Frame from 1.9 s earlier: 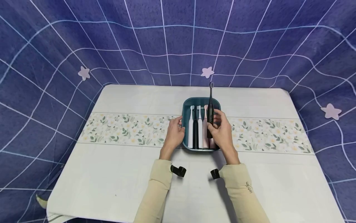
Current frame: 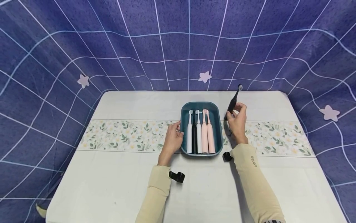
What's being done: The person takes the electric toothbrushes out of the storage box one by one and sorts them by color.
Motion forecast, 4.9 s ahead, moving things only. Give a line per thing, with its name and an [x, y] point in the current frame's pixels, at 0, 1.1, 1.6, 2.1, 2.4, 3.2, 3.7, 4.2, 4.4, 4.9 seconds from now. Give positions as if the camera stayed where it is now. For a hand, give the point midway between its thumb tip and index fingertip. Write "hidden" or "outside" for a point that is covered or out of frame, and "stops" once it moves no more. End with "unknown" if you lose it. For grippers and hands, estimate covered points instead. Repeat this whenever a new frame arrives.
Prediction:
right hand: [228, 108] [229, 109] [235, 110] [219, 112] [207, 116] [192, 128] [190, 130] [188, 132] [188, 132] [188, 129]

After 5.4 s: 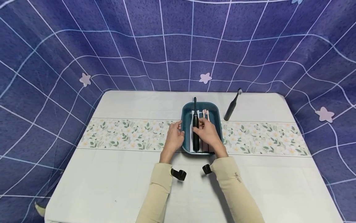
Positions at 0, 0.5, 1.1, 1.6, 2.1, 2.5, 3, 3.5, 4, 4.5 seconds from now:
black electric toothbrush with gold ring: [196, 126] [199, 124] [209, 122] [221, 119] [236, 118] [245, 115] [246, 112] [243, 109] stops
right hand: [191, 123] [194, 121] [202, 119] [216, 116] [229, 114] [239, 111] [239, 108] stops

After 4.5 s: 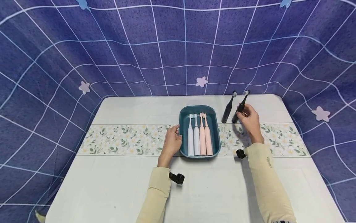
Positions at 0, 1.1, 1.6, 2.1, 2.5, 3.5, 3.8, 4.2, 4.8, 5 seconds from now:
right hand: [235, 109] [235, 117] [208, 122] [192, 130] [188, 131] [186, 130] [185, 131] [184, 132] stops

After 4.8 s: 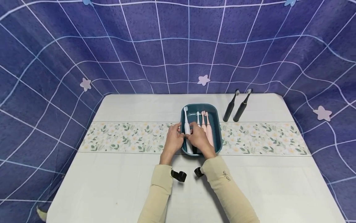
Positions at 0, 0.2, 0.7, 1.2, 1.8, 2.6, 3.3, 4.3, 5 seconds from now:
white electric toothbrush: [187, 130] [188, 129] [193, 126] [200, 120] [214, 113] [236, 114] [233, 118] [231, 121] [231, 121]
right hand: [184, 130] [184, 129] [189, 124] [196, 119] [211, 112] [233, 113] [230, 120] [227, 123] [227, 123]

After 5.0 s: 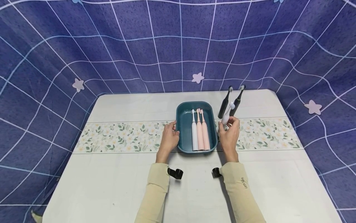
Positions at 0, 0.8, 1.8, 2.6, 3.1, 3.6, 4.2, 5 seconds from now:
white electric toothbrush: [195, 131] [195, 131] [195, 131] [190, 130] [185, 130] [184, 130] [188, 127] [197, 122]
right hand: [221, 120] [228, 123] [192, 127] [185, 129] [183, 129] [181, 131] [184, 127] [193, 123]

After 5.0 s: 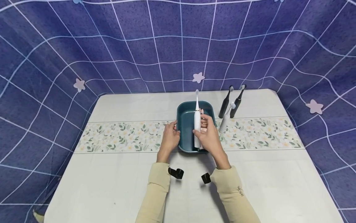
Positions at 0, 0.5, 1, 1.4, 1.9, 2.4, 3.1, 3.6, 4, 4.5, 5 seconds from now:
white electric toothbrush: [197, 122] [210, 122] [232, 123] [241, 120] [239, 119] stops
right hand: [194, 122] [206, 126] [227, 126] [237, 122] [235, 120] [234, 120] [233, 121] [242, 123] [233, 124] [199, 128] [195, 127]

